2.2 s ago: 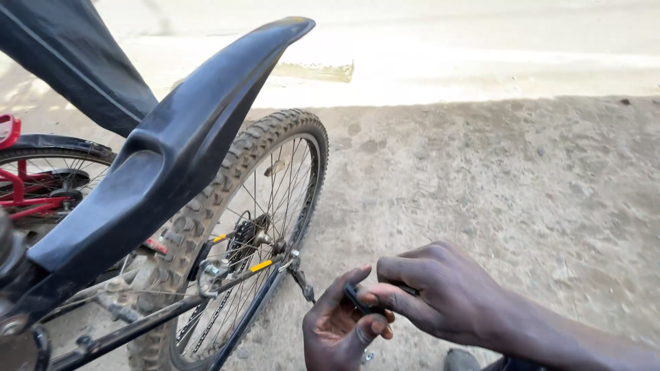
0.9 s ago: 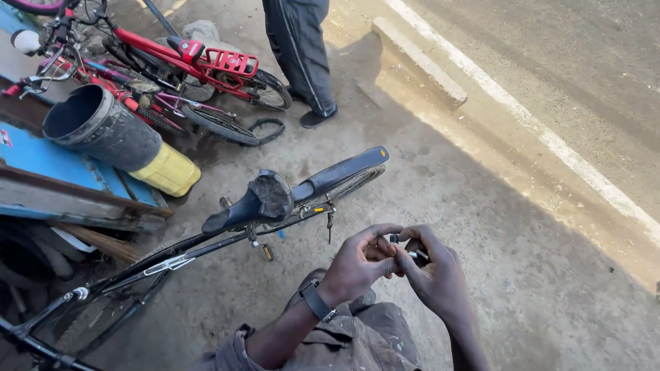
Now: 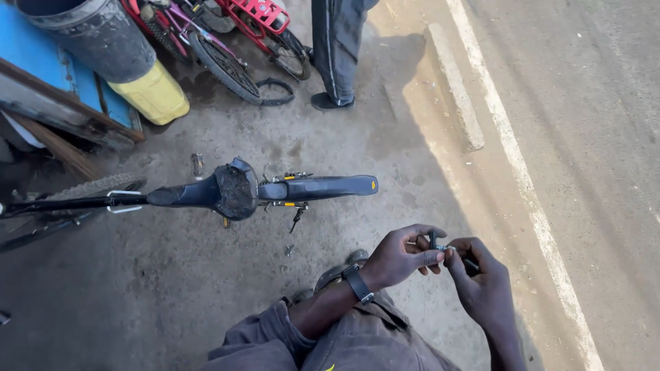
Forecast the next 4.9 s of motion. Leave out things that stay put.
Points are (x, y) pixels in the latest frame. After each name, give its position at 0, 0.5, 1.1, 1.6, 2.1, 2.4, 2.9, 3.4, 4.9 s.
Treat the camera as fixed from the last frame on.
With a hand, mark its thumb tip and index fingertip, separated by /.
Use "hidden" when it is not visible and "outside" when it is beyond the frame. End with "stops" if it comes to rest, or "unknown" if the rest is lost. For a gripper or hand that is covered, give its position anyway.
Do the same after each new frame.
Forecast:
black brake pad with metal nut: (433, 243) (478, 187) (555, 170) (480, 118) (433, 94) (415, 87) (366, 124) hidden hidden
metal hex key: (469, 264) (516, 184) (582, 155) hidden hidden hidden hidden (279, 163) (272, 172)
left hand: (441, 249)/(444, 230) (486, 185)/(482, 175) (561, 172)/(541, 160) (490, 113)/(478, 107) (422, 86)/(421, 83) (403, 85)/(398, 80) (356, 126)/(357, 121) (292, 168)/(283, 171) (279, 179)/(272, 183)
right hand: (446, 245)/(448, 251) (494, 184)/(498, 194) (567, 157)/(576, 173) (490, 108)/(493, 109) (436, 86)/(435, 85) (419, 60)/(407, 69) (328, 103)/(330, 115) (278, 162)/(277, 165) (275, 170)/(270, 172)

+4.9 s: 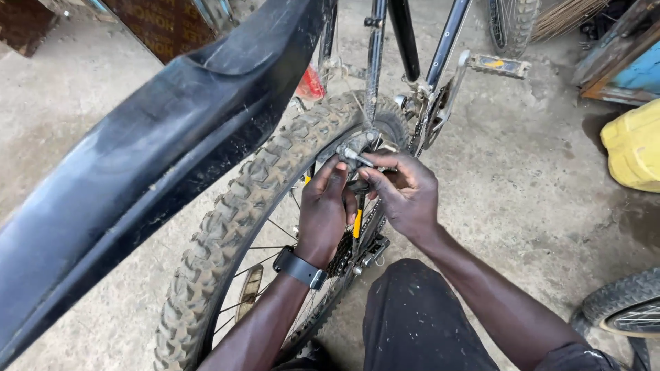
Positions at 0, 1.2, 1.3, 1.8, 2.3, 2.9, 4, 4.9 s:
metal hex key: (366, 162) (359, 160) (358, 160) (366, 162) (369, 166) (393, 133) (370, 213) (368, 205)
left hand: (338, 169)/(345, 152) (367, 168)/(340, 162) (369, 166)/(341, 160) (366, 172)/(341, 167) (363, 176)/(338, 168) (354, 179)/(338, 164) (322, 160)/(347, 187) (321, 156)/(350, 195)
right hand: (366, 170)/(368, 156) (369, 179)/(370, 168) (370, 178)/(370, 167) (392, 139)/(394, 130) (388, 164)/(385, 164) (373, 162)/(384, 154) (363, 170)/(366, 160) (349, 163)/(350, 151)

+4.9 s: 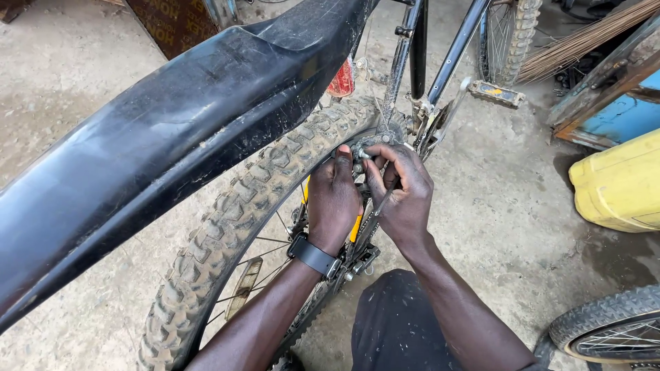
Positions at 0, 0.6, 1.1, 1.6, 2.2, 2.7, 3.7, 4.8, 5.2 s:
left hand: (342, 149)/(366, 190) (345, 150)/(367, 173) (321, 172)/(329, 174) (341, 150)/(363, 170) (348, 155)/(369, 176) (341, 154)/(363, 174) stops
right hand: (367, 159)/(371, 147) (367, 163)/(374, 145) (375, 173)/(388, 149) (364, 164)/(372, 144) (367, 164)/(375, 143) (368, 161)/(372, 146) stops

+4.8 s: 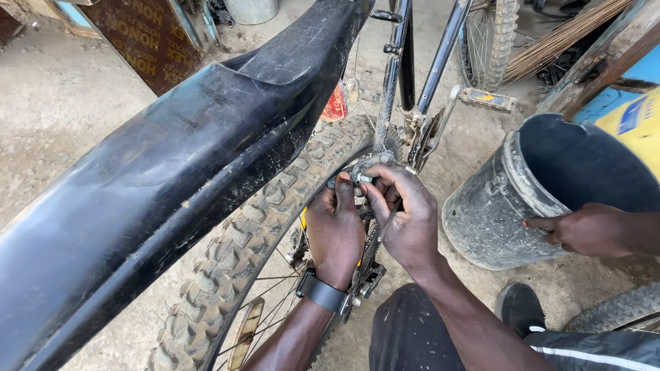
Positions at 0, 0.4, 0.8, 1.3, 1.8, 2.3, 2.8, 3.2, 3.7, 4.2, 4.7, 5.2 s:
metal hex key: (390, 220) (386, 224) (388, 223) (395, 219) (388, 223) (433, 222) (405, 227) (407, 220) (397, 221) (440, 208) (409, 226) (406, 216)
left hand: (338, 179)/(361, 199) (338, 177)/(360, 196) (338, 177)/(361, 194) (337, 178)/(362, 197) (337, 179)/(361, 199) (335, 181)/(358, 204) (337, 174)/(364, 205) (338, 175)/(367, 209) (340, 177)/(366, 210) (341, 178)/(369, 210) (339, 177)/(366, 207) (335, 178)/(359, 206)
right hand: (365, 183)/(367, 171) (365, 181)/(365, 168) (367, 181)/(366, 170) (363, 185)/(363, 168) (366, 185)/(370, 166) (390, 201)/(392, 185) (367, 192)/(362, 169) (365, 183)/(359, 167) (368, 185)/(364, 173) (394, 197)/(380, 187) (361, 187)/(359, 167) (366, 180)/(363, 165)

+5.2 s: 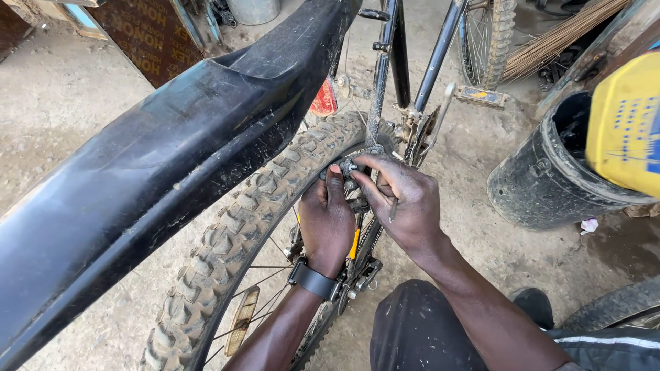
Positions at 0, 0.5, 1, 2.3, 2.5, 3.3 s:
metal hex key: (394, 206) (385, 213) (384, 209) (434, 239) (402, 259) (402, 304)
dusty gray worn brake pad: (339, 169) (339, 170) (337, 172) (389, 277) (359, 292) (334, 303)
left hand: (328, 171)/(351, 198) (329, 169)/(349, 194) (336, 172)/(358, 199) (358, 274)/(390, 305) (332, 291)/(369, 318) (330, 304)/(346, 335)
right hand: (356, 172)/(352, 157) (358, 170)/(354, 164) (360, 169)/(356, 165) (393, 250)/(382, 260) (364, 266)/(347, 275) (345, 304)/(335, 293)

